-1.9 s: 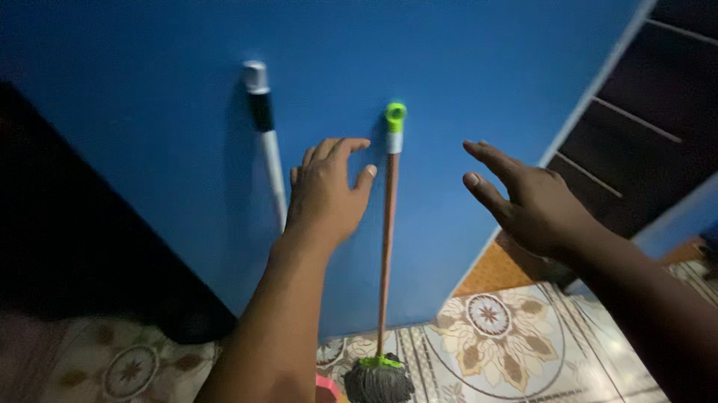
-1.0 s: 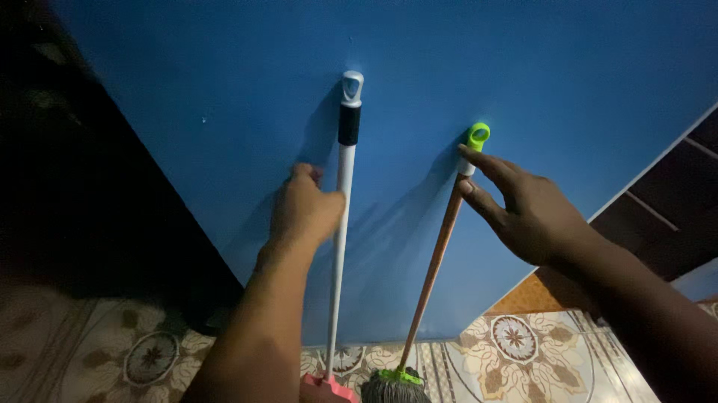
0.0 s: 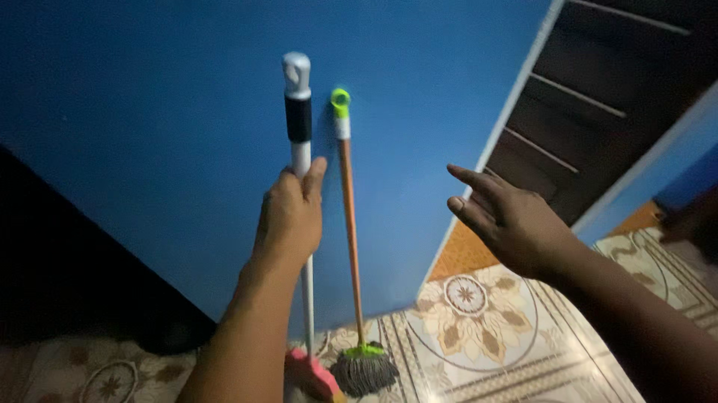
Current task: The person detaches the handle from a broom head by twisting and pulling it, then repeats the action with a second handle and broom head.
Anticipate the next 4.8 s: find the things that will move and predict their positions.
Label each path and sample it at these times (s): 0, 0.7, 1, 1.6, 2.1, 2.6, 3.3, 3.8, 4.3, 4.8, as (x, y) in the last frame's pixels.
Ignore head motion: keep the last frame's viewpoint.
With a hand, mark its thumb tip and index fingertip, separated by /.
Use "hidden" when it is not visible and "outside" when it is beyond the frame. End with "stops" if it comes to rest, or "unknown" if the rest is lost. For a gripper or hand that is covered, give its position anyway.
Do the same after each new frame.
white-handled broom with pink head: (306, 241) (421, 196) (437, 179) (519, 223) (616, 242) (676, 295) (699, 302) (661, 245) (693, 265) (703, 235)
left hand: (319, 163)/(315, 192) (465, 104)/(437, 165) (539, 69)/(503, 130) (644, 165)/(584, 208) outside/(696, 234) outside outside outside outside outside
right hand: (447, 203)/(454, 168) (519, 241)/(538, 212) (536, 242)/(559, 220) (596, 261)/(636, 246) (619, 283)/(669, 263) (657, 311)/(668, 305) (669, 322)/(692, 331) (627, 270)/(621, 288) (659, 292)/(665, 296) (715, 247)/outside

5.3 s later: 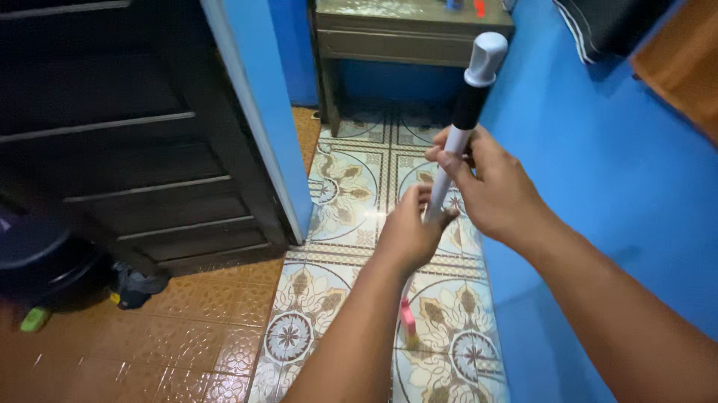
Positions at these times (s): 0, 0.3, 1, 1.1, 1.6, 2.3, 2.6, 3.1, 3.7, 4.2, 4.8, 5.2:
white-handled broom with pink head: (439, 196) (472, 169) (449, 191) (448, 200) (512, 196) (415, 185) (399, 187) (427, 155) (448, 92) (450, 48) (471, 46) (474, 52)
left hand: (456, 213)/(434, 191) (493, 171)/(486, 173) (466, 189)/(456, 196) (471, 198)/(459, 204) (531, 192)/(513, 217) (446, 180)/(434, 202) (434, 192)/(410, 215) (432, 166)/(425, 177) (449, 115)/(444, 122) (454, 72)/(452, 80) (475, 71)/(473, 76) (478, 75)/(473, 83)
right hand: (444, 154)/(441, 145) (472, 145)/(480, 131) (467, 160)/(465, 156) (475, 164)/(474, 156) (554, 131)/(547, 134) (419, 135)/(428, 122) (446, 124)/(456, 115) (460, 87)/(453, 109) (483, 27)/(480, 53) outside/(471, 11) outside/(486, 10) (504, 3)/(490, 17)

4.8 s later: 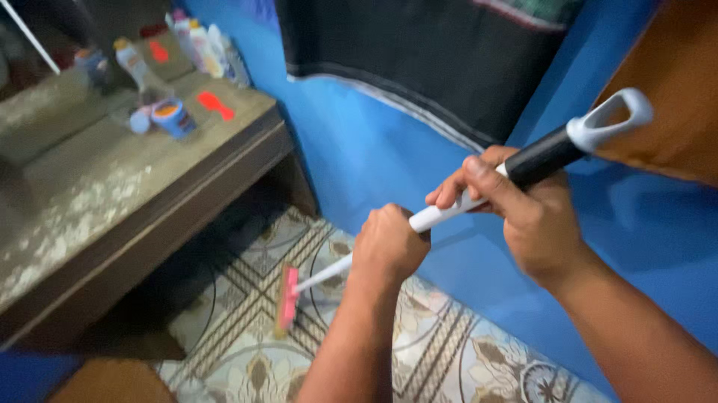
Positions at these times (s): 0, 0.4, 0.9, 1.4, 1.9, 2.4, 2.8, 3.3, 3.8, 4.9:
white-handled broom with pink head: (422, 222) (417, 216) (375, 225) (389, 231) (489, 286) (382, 230) (275, 193) (358, 216) (413, 227) (337, 215)
left hand: (422, 226)/(415, 228) (422, 223)/(412, 229) (385, 239)/(384, 238) (410, 244)/(400, 244) (493, 296)/(487, 293) (388, 241)/(388, 241) (292, 205)/(295, 207) (374, 230)/(372, 233) (425, 247)/(416, 248) (357, 231)/(359, 235)
right hand: (474, 162)/(461, 195) (461, 160)/(447, 186) (395, 177)/(384, 197) (405, 201)/(410, 204) (561, 250)/(552, 257) (432, 175)/(423, 191) (278, 144)/(278, 159) (373, 165)/(377, 176) (450, 164)/(443, 184) (342, 152)/(338, 184)

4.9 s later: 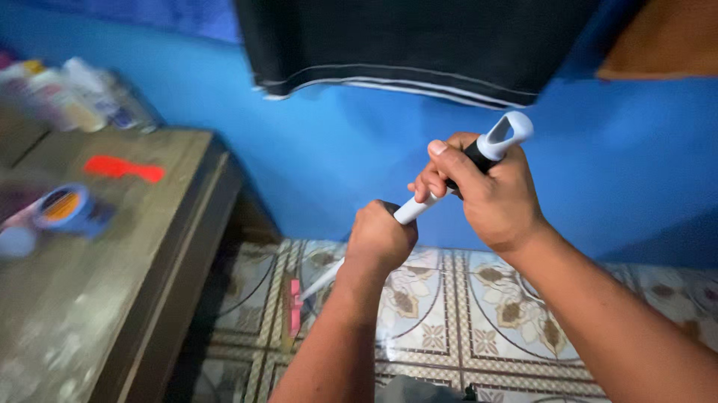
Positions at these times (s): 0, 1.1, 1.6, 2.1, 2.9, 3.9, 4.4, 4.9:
white-handled broom with pink head: (404, 214) (330, 213) (348, 229) (532, 239) (317, 224) (594, 237) (500, 184) (288, 191)
left hand: (406, 222)/(405, 224) (338, 218)/(335, 223) (352, 233)/(345, 239) (519, 247)/(508, 253) (327, 232)/(322, 232) (579, 253)/(566, 256) (492, 204)/(485, 207) (308, 205)/(308, 206)
right hand: (435, 142)/(437, 179) (340, 134)/(364, 176) (351, 160)/(369, 201) (606, 169)/(613, 221) (321, 163)/(335, 201) (674, 169)/(687, 214) (564, 96)/(575, 146) (285, 132)/(299, 172)

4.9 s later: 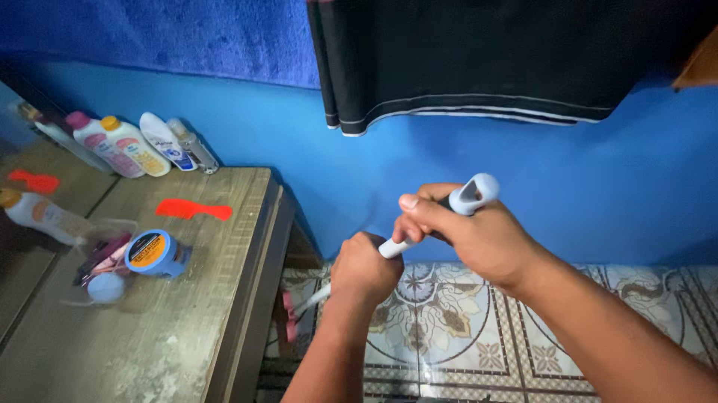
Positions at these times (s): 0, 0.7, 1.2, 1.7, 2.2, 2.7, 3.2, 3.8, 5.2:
white-handled broom with pink head: (389, 249) (608, 263) outside (523, 266) (344, 310) (443, 276) (593, 245) (393, 268) (554, 223)
left hand: (396, 257)/(393, 256) (592, 270)/(580, 273) (693, 266)/(679, 266) (505, 270)/(497, 274) (353, 310)/(340, 312) (437, 284)/(435, 281) (573, 249)/(565, 253) (393, 270)/(391, 271) (535, 228)/(528, 227)
right hand: (409, 198)/(425, 238) (680, 206)/(694, 250) outside (569, 202)/(597, 244) (337, 262)/(368, 294) (462, 218)/(488, 253) (653, 180)/(680, 225) (403, 200)/(428, 242) (604, 157)/(636, 195)

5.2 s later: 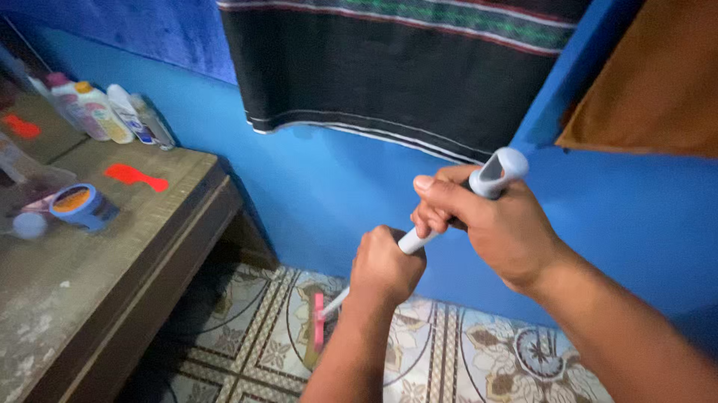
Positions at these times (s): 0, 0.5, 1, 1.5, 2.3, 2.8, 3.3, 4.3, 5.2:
white-handled broom with pink head: (409, 242) (320, 260) (167, 327) (202, 286) (341, 241) (177, 263) (199, 272) (325, 238) (152, 266)
left hand: (414, 248)/(414, 247) (335, 262)/(335, 259) (202, 326)/(201, 320) (231, 288)/(231, 285) (357, 253)/(356, 257) (206, 271)/(204, 271) (227, 280)/(231, 276) (339, 244)/(337, 248) (186, 271)/(191, 274)
right hand: (422, 181)/(443, 221) (318, 194)/(338, 238) (128, 278)/(160, 306) (169, 235)/(202, 266) (332, 172)/(350, 217) (156, 202)/(164, 231) (171, 216)/(196, 249) (319, 169)/(339, 208) (113, 207)/(138, 237)

